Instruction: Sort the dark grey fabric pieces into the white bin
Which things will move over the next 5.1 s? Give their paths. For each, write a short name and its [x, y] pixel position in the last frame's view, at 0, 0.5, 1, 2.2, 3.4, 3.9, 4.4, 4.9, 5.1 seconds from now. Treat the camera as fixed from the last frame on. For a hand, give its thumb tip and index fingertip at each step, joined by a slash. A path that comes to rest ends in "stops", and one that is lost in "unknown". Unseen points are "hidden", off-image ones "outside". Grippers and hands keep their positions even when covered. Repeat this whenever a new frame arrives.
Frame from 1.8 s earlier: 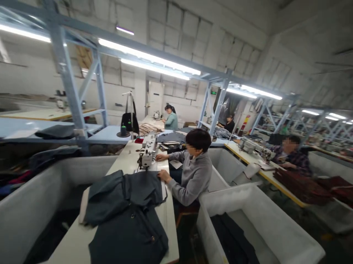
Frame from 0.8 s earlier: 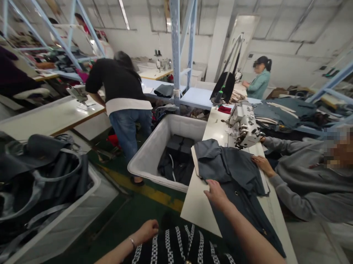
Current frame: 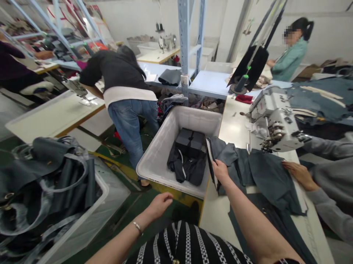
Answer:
dark grey bag panel with white edge: [222, 161] [201, 162] [205, 180] [186, 168] [174, 176] [190, 207] [172, 159] [187, 175] [215, 200]
dark grey bag panel with zipper: [243, 167] [243, 167] [243, 167] [243, 167] [243, 167] [233, 174] [224, 180] [222, 174] [249, 165]
left hand: [170, 202]/[173, 202] [204, 172]/[204, 173] [189, 171]/[186, 174] [194, 169]/[197, 163] [156, 139]/[156, 141] unknown
right hand: [212, 162]/[212, 163] [209, 174]/[209, 176] [226, 184]/[227, 173] [194, 164]/[193, 163] [186, 162]/[189, 168] [172, 140]/[182, 153] [214, 188]/[220, 176] [232, 178]/[231, 178] [277, 183]/[276, 180]

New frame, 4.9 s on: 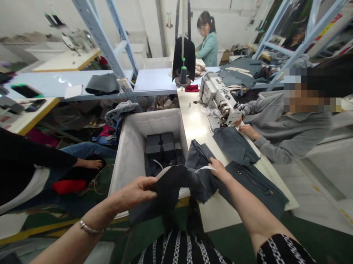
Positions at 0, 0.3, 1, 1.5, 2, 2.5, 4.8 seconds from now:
dark grey bag panel with white edge: [168, 191] [204, 198] [214, 215] [214, 215] [214, 215] hidden hidden
dark grey bag panel with zipper: [201, 163] [218, 146] [219, 168] [186, 172] [166, 189] [171, 204] [196, 237]
left hand: [158, 199]/[165, 193] [196, 207]/[202, 202] [197, 182]/[196, 179] [183, 172]/[184, 169] [139, 172]/[150, 171] [78, 178]/[94, 166] [173, 195]/[170, 192]
right hand: [210, 163]/[210, 163] [240, 153]/[239, 149] [238, 177]/[238, 173] [190, 189]/[187, 184] [158, 183]/[160, 174] [160, 187]/[162, 184] [183, 189]/[182, 191]

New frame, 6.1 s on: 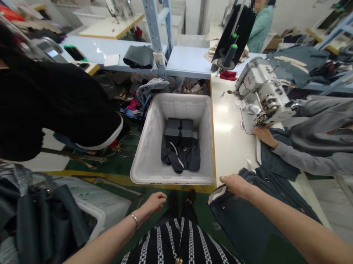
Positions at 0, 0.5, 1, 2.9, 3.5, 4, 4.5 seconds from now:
dark grey bag panel with zipper: [245, 220] [227, 190] [233, 202] hidden hidden hidden hidden
crumpled bunch of dark grey fabric: [180, 156] [180, 156] [180, 156] [178, 159] [168, 143] [127, 170] outside
left hand: [165, 201]/[166, 200] [169, 188]/[168, 188] [159, 183]/[160, 183] unknown
right hand: [229, 189]/[220, 182] [256, 181]/[252, 180] [253, 196]/[263, 190] [177, 159]/[178, 161] [171, 142]/[169, 144] unknown

